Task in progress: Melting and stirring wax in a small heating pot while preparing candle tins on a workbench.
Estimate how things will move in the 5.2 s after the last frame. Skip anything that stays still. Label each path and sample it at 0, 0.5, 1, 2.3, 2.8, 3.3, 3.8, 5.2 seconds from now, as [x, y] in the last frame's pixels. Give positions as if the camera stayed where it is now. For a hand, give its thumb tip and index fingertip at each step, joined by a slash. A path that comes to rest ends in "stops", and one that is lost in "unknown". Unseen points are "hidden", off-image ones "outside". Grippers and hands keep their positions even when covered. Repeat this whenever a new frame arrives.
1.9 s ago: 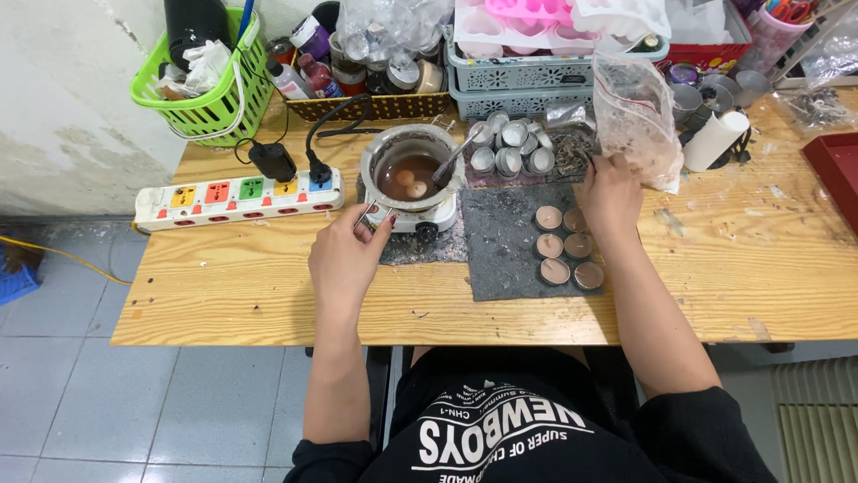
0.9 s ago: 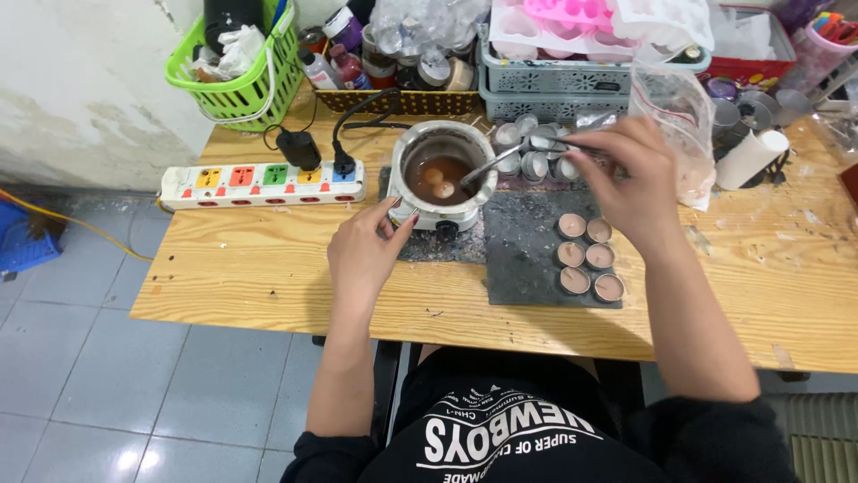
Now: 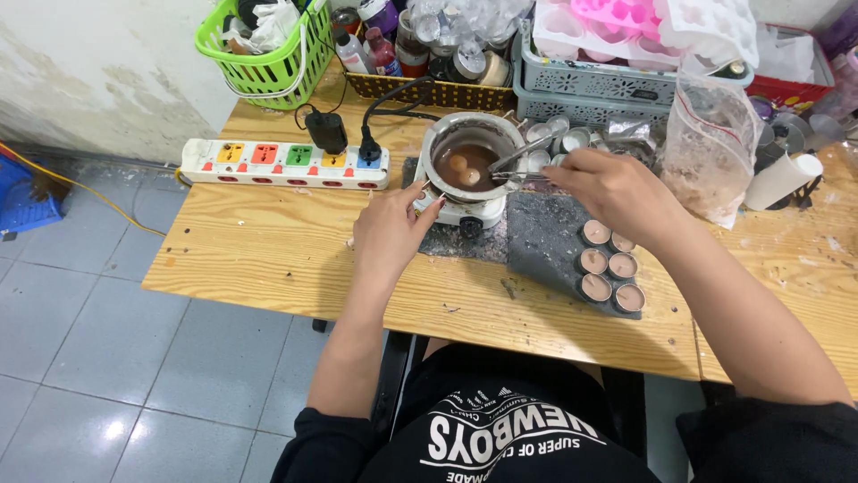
metal tweezers: [526, 174] [546, 184] [537, 166] [569, 151] [539, 169] [583, 158] [602, 190] [578, 194]
left hand: [440, 203]/[422, 187] [441, 204]/[423, 185] [442, 207]/[425, 186] [443, 206]/[426, 188] [442, 205]/[425, 185] [445, 206]/[426, 185] [443, 204]/[428, 185] [450, 197]/[478, 216]
right hand: [563, 191]/[545, 173] [598, 205]/[563, 179] [568, 171]/[562, 164] [592, 138]/[591, 163] [575, 184]/[564, 169] [603, 170]/[589, 156] [607, 195]/[600, 187] [561, 148]/[551, 137]

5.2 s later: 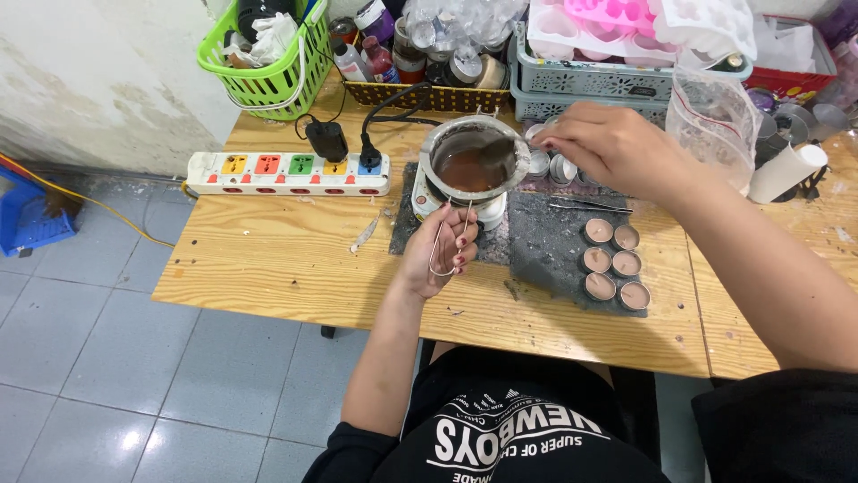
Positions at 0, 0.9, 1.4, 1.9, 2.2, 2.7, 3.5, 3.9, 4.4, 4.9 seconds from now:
small metal melting pot with wire handle: [475, 160] [469, 156] [467, 159] [475, 162] [471, 159] [468, 151] [457, 161] [454, 158] [455, 160] [462, 156]
metal spoon: [516, 145] [484, 137] [492, 152] [459, 131] [455, 127] [499, 123] [447, 128] [440, 143] [441, 138] [490, 132]
clump of soft beige wax: hidden hidden hidden hidden hidden [453, 149] [434, 162] [432, 168] [433, 169] [472, 172]
left hand: [445, 202]/[473, 220] [448, 197]/[474, 219] [464, 207]/[488, 224] [460, 203]/[476, 225] [452, 201]/[470, 223] [445, 197]/[471, 216] [379, 172]/[403, 158] [370, 157]/[403, 144] [374, 154]/[405, 146] [378, 164]/[402, 153]
right hand: [551, 150]/[541, 139] [486, 127]/[487, 122] [480, 95]/[486, 97] [448, 91]/[461, 97] [456, 101]/[456, 111] [537, 79]/[525, 96] [453, 90]/[456, 100] [454, 114]/[448, 120] [449, 121]/[444, 117] [504, 138]/[492, 131]

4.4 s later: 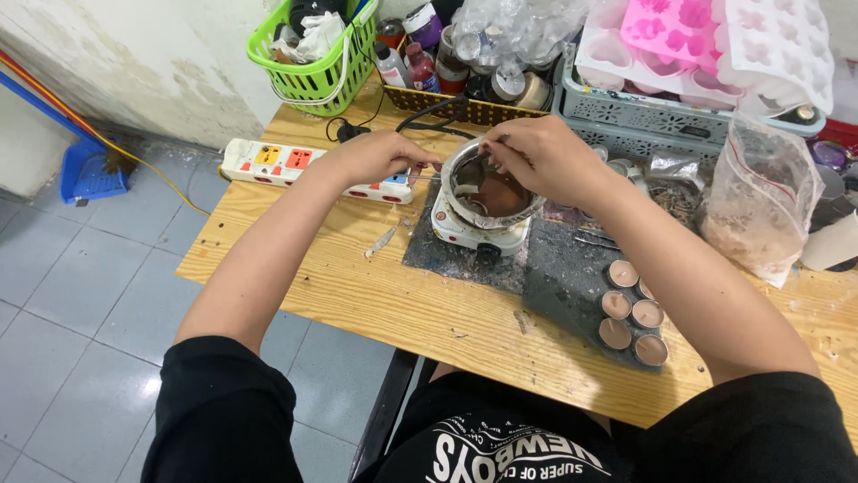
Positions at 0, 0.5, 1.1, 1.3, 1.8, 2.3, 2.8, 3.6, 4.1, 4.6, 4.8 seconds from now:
small metal melting pot with wire handle: [492, 182] [500, 179] [502, 174] [503, 174] [514, 175] [522, 172] [528, 173] [528, 177] [526, 177] [515, 172] [514, 175]
metal spoon: [480, 164] [532, 165] [516, 152] [526, 152] [531, 161] [553, 179] [543, 157] [547, 163] [555, 190] [552, 166] [554, 193]
clump of soft beige wax: [468, 190] [508, 200] [500, 177] [509, 179] [539, 190] [539, 190] [528, 185] [519, 188] [523, 196] [507, 191] [500, 192]
left hand: [411, 166]/[442, 162] [413, 177]/[439, 169] [462, 213]/[477, 246] [475, 218]/[494, 246] [507, 227]/[532, 251] [538, 234]/[564, 246] [550, 235]/[575, 247] [554, 237]/[581, 251] [547, 236]/[579, 255] [489, 227]/[518, 253] [491, 232]/[515, 255]
right hand: [491, 147]/[486, 142] [546, 173]/[535, 163] [565, 162]/[520, 159] [577, 160]/[535, 156] [569, 166]/[551, 154] [583, 185]/[570, 168] [578, 160]/[567, 150] [591, 181]/[567, 163] [575, 175]/[562, 192] [575, 172]/[574, 166] [568, 184]/[560, 184]

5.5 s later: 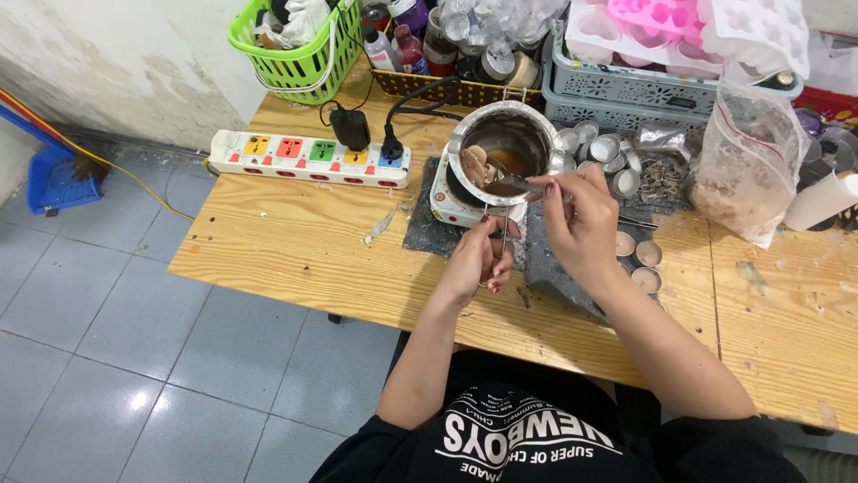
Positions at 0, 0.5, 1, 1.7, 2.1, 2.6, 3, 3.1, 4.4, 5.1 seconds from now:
small metal melting pot with wire handle: [505, 153] [507, 155] [505, 154] [502, 155] [503, 155] [504, 154] [508, 157] [509, 156] [529, 138] [508, 135]
metal spoon: [528, 186] [543, 175] [537, 190] [517, 197] [517, 193] [537, 187] [533, 178] [546, 175] [836, 121] [694, 105]
left hand: [487, 218]/[515, 239] [484, 218]/[514, 240] [484, 217]/[514, 240] [485, 217]/[513, 238] [483, 217]/[516, 238] [485, 216]/[517, 239] [488, 217]/[520, 240] [488, 217]/[521, 240] [712, 196]/[690, 143] [553, 225]/[505, 197]
right hand: [549, 182]/[534, 178] [596, 163]/[572, 166] [567, 191]/[551, 184] [541, 220]/[531, 214] [540, 220]/[531, 211] [579, 184]/[557, 185] [586, 170]/[560, 175] [602, 166]/[575, 170] [852, 143]/[857, 126] [786, 109]/[757, 106]

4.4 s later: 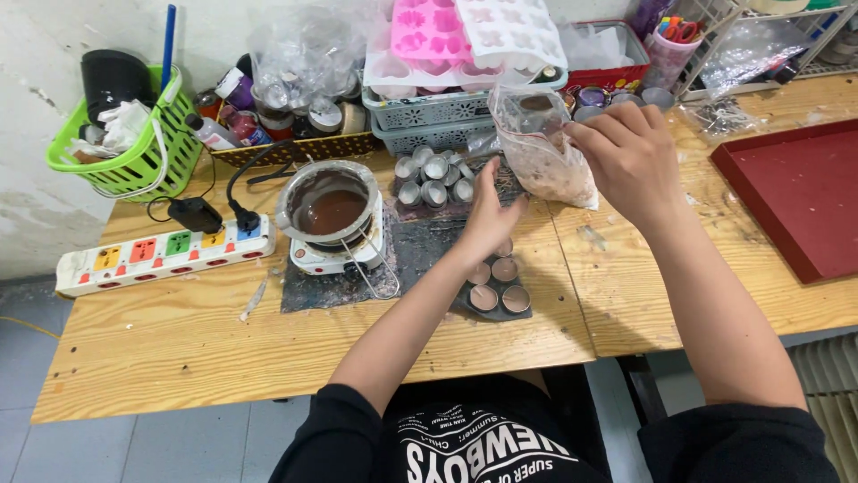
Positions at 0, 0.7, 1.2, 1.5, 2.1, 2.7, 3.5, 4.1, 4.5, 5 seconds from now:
small metal melting pot with wire handle: [328, 203] [308, 205] [308, 217] [322, 214] [329, 210] [322, 211] [333, 210] stops
metal spoon: [556, 129] [443, 144] [328, 208] [326, 210] [319, 191] [332, 189] [309, 187] [286, 195] [332, 179] [292, 198]
left hand: [528, 199]/[498, 159] [399, 265]/[352, 252] [220, 263]/[235, 254] [218, 237]/[232, 230] [223, 220]/[236, 212] [225, 238]/[234, 230] [229, 217]/[237, 213] stops
right hand: [575, 143]/[569, 130] [502, 134]/[486, 135] [330, 200]/[333, 195] [321, 185]/[325, 191] [323, 179]/[323, 178] [301, 134]/[320, 143] [295, 154]/[303, 166] [280, 166]/[282, 171] [319, 141]/[334, 151] [289, 168]/[293, 175]

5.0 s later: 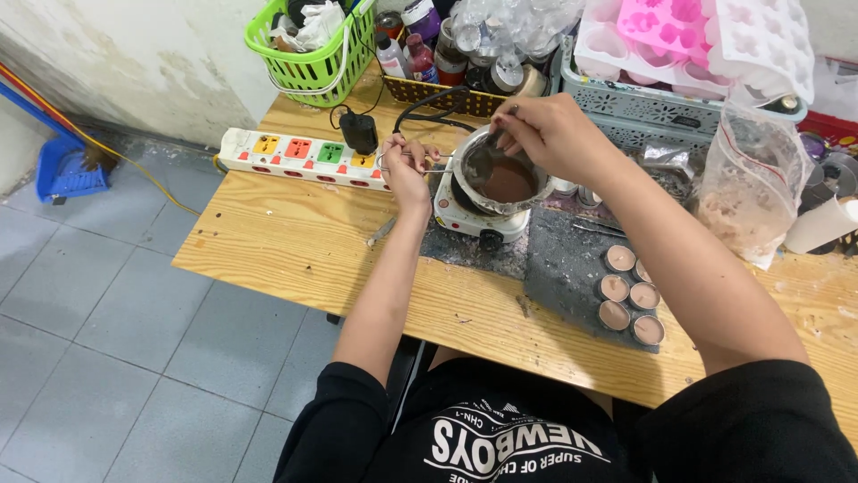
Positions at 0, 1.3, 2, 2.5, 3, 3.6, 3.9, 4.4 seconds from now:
metal spoon: [491, 145] [515, 153] [514, 153] [531, 164] [525, 146] [537, 162] [534, 161] [508, 144]
left hand: [397, 144]/[405, 142] [410, 177]/[416, 174] [423, 213]/[445, 194] [460, 212]/[495, 214] [480, 208]/[519, 220] [487, 211]/[524, 224] stops
right hand: [504, 114]/[500, 122] [537, 137]/[531, 134] [538, 144]/[531, 138] [531, 145]/[525, 153] [539, 128]/[541, 128] [534, 135]/[533, 147] [526, 135]/[525, 150] [527, 131]/[528, 126]

